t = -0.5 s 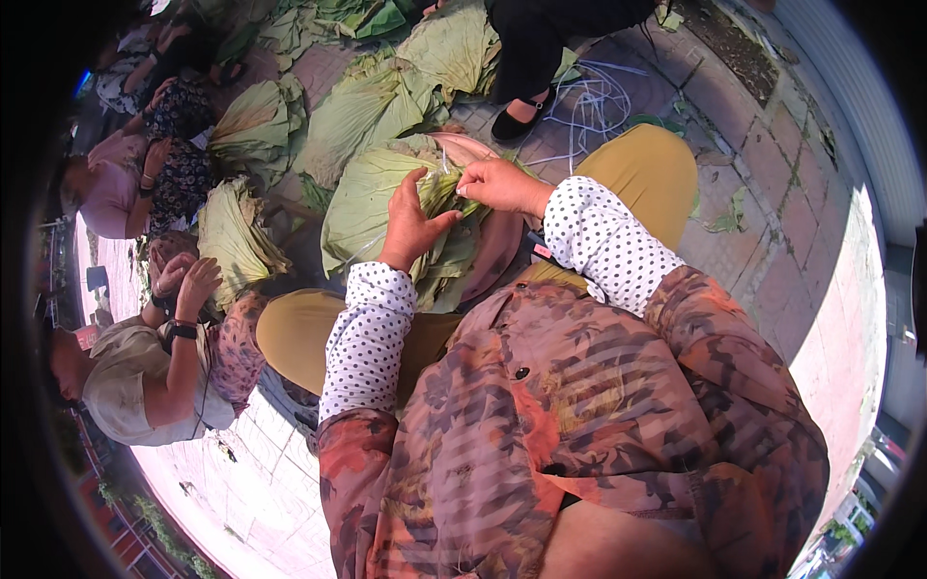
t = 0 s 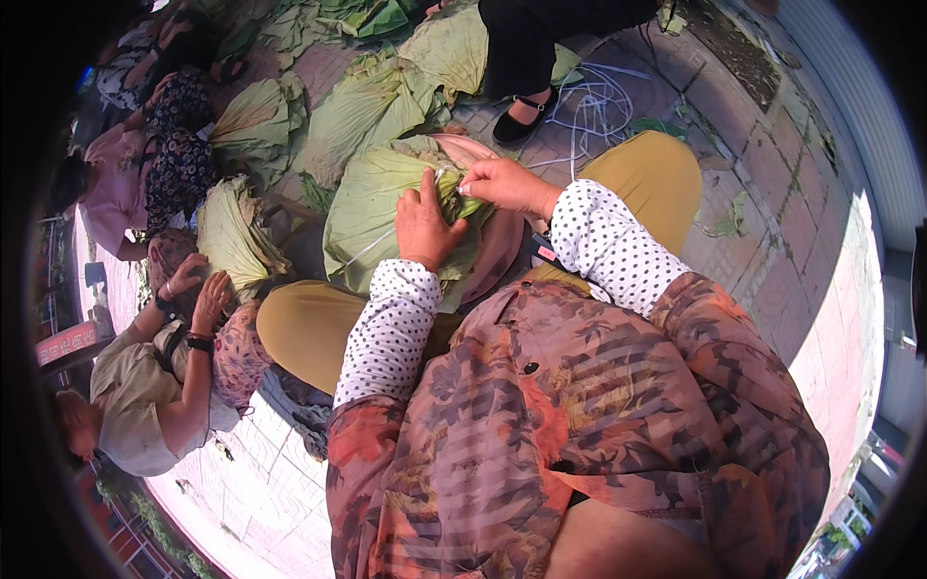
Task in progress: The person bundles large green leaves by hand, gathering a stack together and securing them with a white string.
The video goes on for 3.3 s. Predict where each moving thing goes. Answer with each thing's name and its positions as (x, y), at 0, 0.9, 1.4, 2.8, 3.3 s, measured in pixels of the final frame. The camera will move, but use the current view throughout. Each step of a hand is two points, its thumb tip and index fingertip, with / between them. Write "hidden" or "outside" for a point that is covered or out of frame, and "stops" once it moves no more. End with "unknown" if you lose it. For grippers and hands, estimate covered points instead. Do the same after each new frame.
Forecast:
white string: (452, 182) (456, 174) (437, 157) (432, 163) (432, 163)
left hand: (459, 223)/(426, 171) (451, 212)/(420, 174) (442, 212)/(410, 174) stops
right hand: (463, 189)/(465, 190) (479, 184)/(483, 187) (471, 170)/(475, 171) (460, 171)/(467, 178) (459, 147)/(462, 160)

